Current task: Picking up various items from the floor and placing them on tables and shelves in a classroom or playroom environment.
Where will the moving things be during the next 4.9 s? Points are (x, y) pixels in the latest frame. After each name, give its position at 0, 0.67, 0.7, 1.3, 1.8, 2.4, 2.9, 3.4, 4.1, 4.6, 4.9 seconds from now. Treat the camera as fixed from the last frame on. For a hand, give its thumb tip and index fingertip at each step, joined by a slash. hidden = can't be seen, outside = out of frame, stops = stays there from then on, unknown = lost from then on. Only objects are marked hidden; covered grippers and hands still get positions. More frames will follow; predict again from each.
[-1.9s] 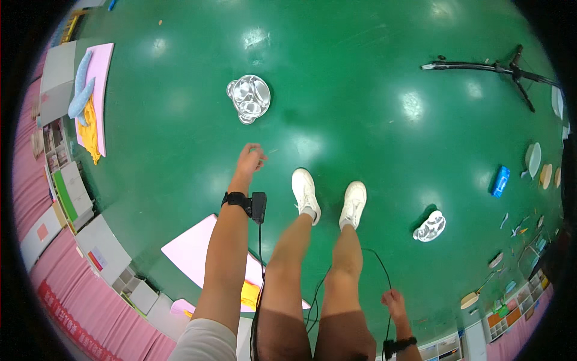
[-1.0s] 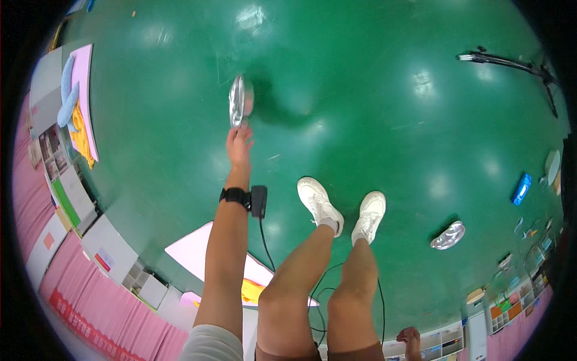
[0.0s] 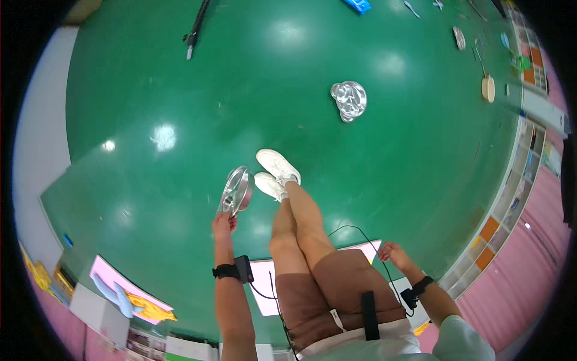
bear-shaped steel divided tray: (236, 191) (266, 171) (266, 170) (283, 171) (399, 138) (523, 198) (531, 237) (541, 222) (532, 198) (530, 189) (533, 182)
bear-shaped steel divided tray: (350, 100) (350, 100) (350, 100) (348, 101) (418, 133) (508, 205) (525, 223) (533, 213) hidden hidden hidden
left hand: (226, 208)/(230, 211) (258, 194)/(261, 202) (258, 192)/(261, 200) (281, 189)/(286, 197) (388, 169)/(389, 177) (492, 196)/(486, 202) (519, 218)/(516, 221) (525, 217)/(524, 213) (528, 182)/(528, 179) (534, 155)/(531, 151) (538, 145)/(536, 142)
right hand: (384, 247)/(380, 252) (385, 168)/(384, 166) (384, 160)/(383, 157) (358, 105)/(359, 104) (420, 157)/(419, 136) (495, 210)/(491, 193) (508, 236)/(508, 222) (522, 227)/(520, 212) (522, 201)/(517, 204) (521, 194)/(519, 194) (526, 189)/(522, 188)

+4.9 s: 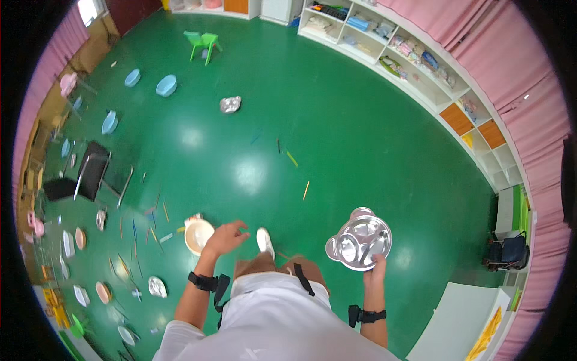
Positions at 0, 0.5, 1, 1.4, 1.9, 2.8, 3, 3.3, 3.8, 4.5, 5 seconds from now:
bear-shaped steel divided tray: (362, 242) (354, 100) (342, 24) (355, 4) outside outside outside outside outside outside hidden
left hand: (248, 234)/(246, 227) (317, 105)/(314, 108) (326, 44)/(323, 43) (344, 12)/(345, 11) (352, 6)/(351, 6) (357, 1)/(356, 2) (357, 1)/(356, 2) (357, 2)/(355, 4) (346, 1)/(343, 2) (305, 5)/(303, 7) (280, 4)/(279, 7)
right hand: (374, 255)/(375, 246) (364, 129)/(359, 129) (350, 50)/(349, 54) (358, 30)/(355, 35) (365, 14)/(362, 15) (368, 3)/(368, 5) (368, 5)/(369, 7) (368, 6)/(370, 9) outside/(363, 0) outside outside

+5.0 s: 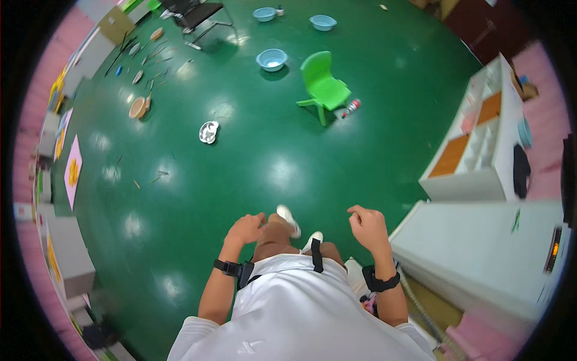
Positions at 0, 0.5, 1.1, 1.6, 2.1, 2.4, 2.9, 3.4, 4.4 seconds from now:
bear-shaped steel divided tray: (209, 132) (209, 132) (209, 132) (209, 132) (209, 132) (209, 132) (204, 135) (153, 117) (117, 76)
left hand: (265, 224)/(261, 220) (230, 143)/(227, 143) (214, 87)/(212, 92) (192, 97)/(194, 99) (207, 125)/(209, 125) (216, 135)/(221, 136) (213, 136)/(213, 137) (156, 123)/(157, 126) (114, 81)/(114, 83)
right hand: (354, 213)/(352, 211) (303, 101)/(303, 101) (261, 39)/(263, 39) (222, 60)/(224, 61) (243, 83)/(239, 89) (228, 75)/(229, 83) (225, 73)/(223, 81) (225, 44)/(230, 48) (167, 29)/(171, 29)

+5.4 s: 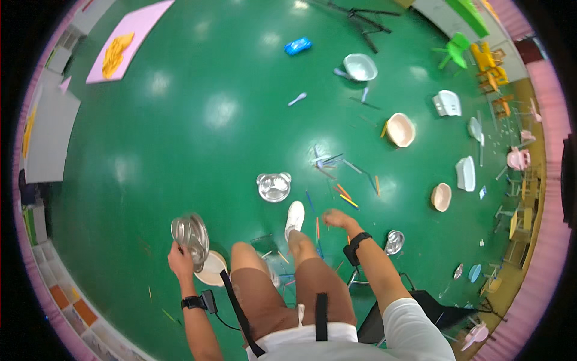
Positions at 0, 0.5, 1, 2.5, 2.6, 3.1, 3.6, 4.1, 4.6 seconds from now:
bear-shaped steel divided tray: (191, 241) (213, 217) (212, 218) (140, 230) (155, 249) (160, 267) (155, 271) (165, 278) (155, 327)
bear-shaped steel divided tray: (274, 187) (274, 187) (277, 187) (230, 80) (198, 87) (128, 124) (104, 162) (91, 227) (94, 255)
left hand: (184, 245)/(181, 246) (202, 230)/(202, 234) (202, 231)/(203, 236) (143, 238)/(148, 245) (158, 257)/(164, 262) (166, 274)/(173, 277) (158, 283)/(172, 283) (170, 291)/(176, 280) (159, 337)/(167, 329)
right hand: (322, 216)/(323, 218) (294, 187)/(299, 182) (290, 185)/(297, 183) (241, 74)/(249, 73) (212, 80)/(219, 80) (129, 110)/(136, 104) (100, 156)/(100, 156) (83, 227)/(82, 219) (91, 253)/(89, 251)

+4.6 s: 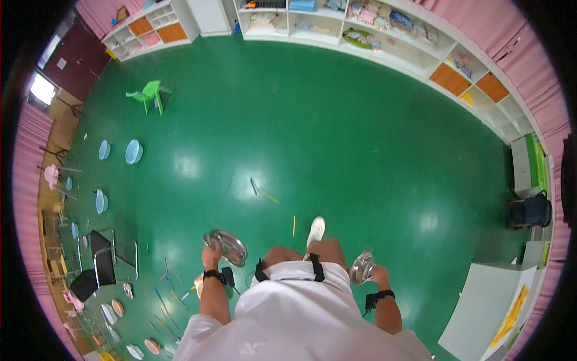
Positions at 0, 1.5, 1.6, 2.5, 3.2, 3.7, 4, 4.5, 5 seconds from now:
bear-shaped steel divided tray: (226, 247) (235, 70) (237, 68) (252, 18) (257, 15) (258, 14) (259, 15) outside outside
bear-shaped steel divided tray: (363, 267) (330, 4) (330, 1) outside outside outside outside outside outside
left hand: (216, 238)/(212, 250) (229, 70)/(225, 75) (231, 68)/(228, 72) (247, 17)/(245, 22) (252, 15)/(251, 19) (252, 15)/(251, 18) (252, 16)/(251, 19) outside outside
right hand: (366, 272)/(371, 271) (345, 7)/(347, 10) (346, 3)/(347, 6) outside outside outside outside outside outside

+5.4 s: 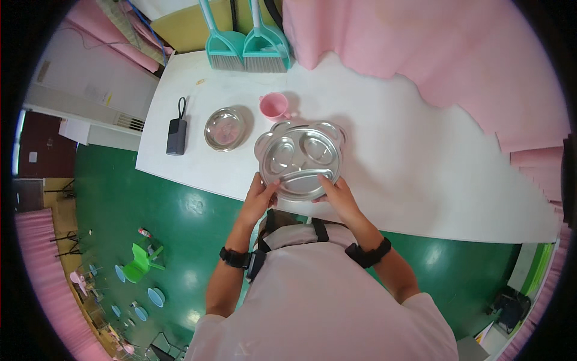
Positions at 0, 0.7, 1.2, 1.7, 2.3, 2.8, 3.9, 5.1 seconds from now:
bear-shaped steel divided tray: (300, 162) (309, 155) (309, 155) (309, 155) hidden hidden hidden hidden
left hand: (278, 180)/(276, 178) (279, 172)/(261, 179) (284, 226)/(278, 218) (350, 249)/(349, 244) (401, 268)/(401, 265) (411, 343)/(411, 340) outside outside
right hand: (323, 172)/(319, 174) (346, 190)/(353, 210) (349, 284)/(345, 287) (336, 347)/(334, 345) (338, 352)/(333, 350) outside outside outside

